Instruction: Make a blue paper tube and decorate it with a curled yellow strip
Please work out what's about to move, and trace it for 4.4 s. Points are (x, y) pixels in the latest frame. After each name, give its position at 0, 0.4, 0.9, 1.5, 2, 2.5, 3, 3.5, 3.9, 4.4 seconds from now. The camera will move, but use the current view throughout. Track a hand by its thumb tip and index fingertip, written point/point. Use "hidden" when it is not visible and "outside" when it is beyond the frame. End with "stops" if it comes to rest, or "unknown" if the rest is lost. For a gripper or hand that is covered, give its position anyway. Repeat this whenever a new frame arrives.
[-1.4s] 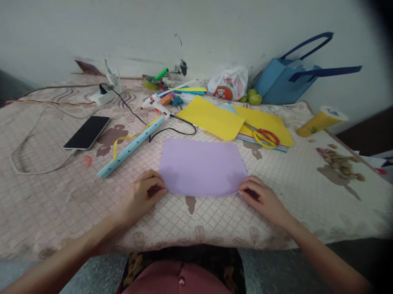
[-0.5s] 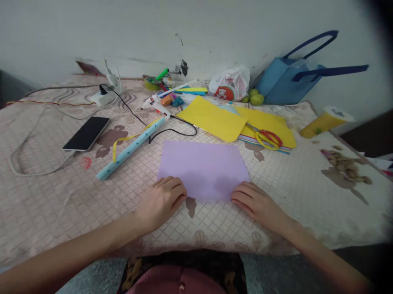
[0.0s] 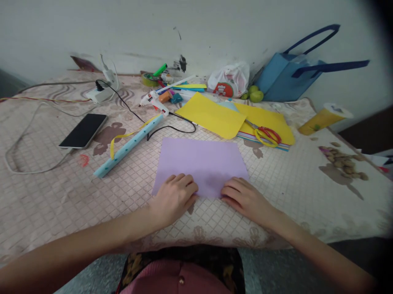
left hand: (195, 196)/(194, 195) (202, 194)/(202, 195) (204, 191)/(201, 192) (207, 190)/(203, 192) stops
right hand: (224, 199)/(222, 198) (218, 195)/(218, 198) (216, 192)/(217, 195) (215, 191)/(217, 194) (221, 189)/(225, 193) (237, 187)/(242, 191) (245, 190)/(250, 194) (256, 200)/(250, 194) (225, 226)/(217, 198) (263, 215)/(255, 193)

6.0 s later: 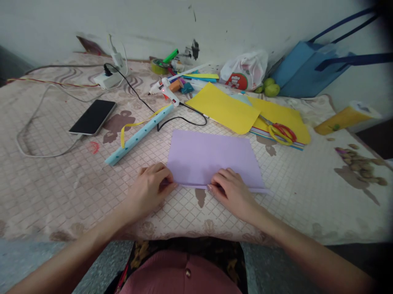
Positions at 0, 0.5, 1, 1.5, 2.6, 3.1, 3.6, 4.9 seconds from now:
left hand: (175, 183)/(172, 184) (193, 183)/(187, 185) (186, 180)/(181, 184) (168, 179)/(162, 183) (209, 227)/(204, 194) (183, 227)/(175, 193) (169, 178)/(168, 178) (168, 183)/(169, 174)
right hand: (211, 186)/(214, 189) (211, 185)/(215, 188) (210, 184)/(214, 188) (209, 185)/(215, 189) (209, 185)/(214, 189) (209, 185)/(214, 189) (209, 185)/(214, 188) (260, 185)/(256, 181)

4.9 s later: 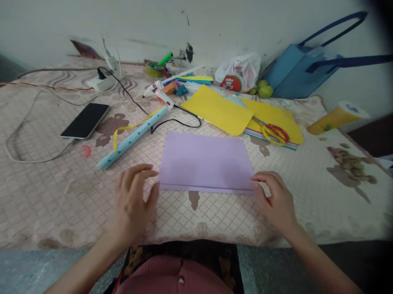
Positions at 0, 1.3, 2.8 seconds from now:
left hand: (160, 186)/(161, 177) (164, 226)/(161, 195) (130, 142)/(129, 131)
right hand: (252, 186)/(249, 182) (255, 210)/(255, 187) (210, 134)/(208, 132)

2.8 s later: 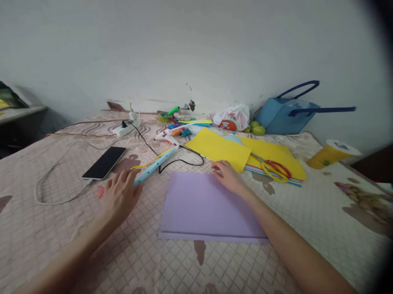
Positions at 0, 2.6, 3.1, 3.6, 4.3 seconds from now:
scissors with red and yellow handles: (271, 167) (321, 214) (311, 211) stops
loose yellow paper sheet: (219, 149) (219, 149) (237, 160) (253, 153) (263, 157)
thin white pen: hidden hidden hidden (217, 160) (205, 146)
left hand: (142, 183)/(143, 172) (201, 205)/(213, 194) unknown
right hand: (213, 172)/(212, 170) (317, 218)/(313, 205) (265, 171)/(269, 170) (269, 148)/(265, 148) (212, 148)/(211, 146)

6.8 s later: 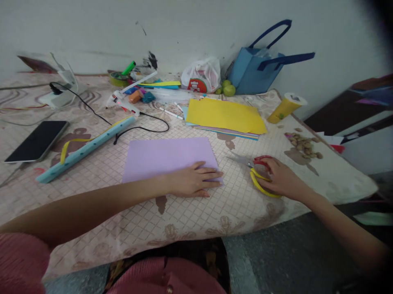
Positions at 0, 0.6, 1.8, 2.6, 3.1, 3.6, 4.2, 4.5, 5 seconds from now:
scissors with red and yellow handles: (259, 171) (254, 170) (254, 170) (257, 169) (257, 167) (256, 165) (255, 181) (256, 184) (255, 185)
left hand: (210, 196)/(224, 187) (202, 235)/(203, 200) (144, 246)/(129, 206) (177, 170)/(182, 159) (164, 171)/(169, 155) (133, 165)/(141, 160) (201, 180)/(204, 179) (208, 184)/(211, 178) (208, 186)/(224, 182)
right hand: (256, 177)/(255, 163) (207, 221)/(198, 197) (216, 209)/(208, 187) (256, 176)/(259, 165) unknown

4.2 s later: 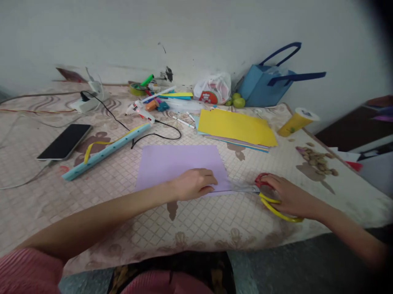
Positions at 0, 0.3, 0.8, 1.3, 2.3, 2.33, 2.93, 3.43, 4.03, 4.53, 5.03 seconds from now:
left hand: (212, 189)/(215, 188) (219, 193)/(222, 188) (219, 196)/(235, 193) (220, 197)/(235, 197) (220, 196)/(232, 194) (220, 196)/(232, 194) unknown
right hand: (265, 201)/(258, 184) (271, 207)/(263, 192) (271, 206)/(263, 193) (272, 206)/(265, 194) (272, 205)/(269, 196) (272, 205)/(269, 196) (271, 205)/(268, 195) (267, 204)/(264, 194) stops

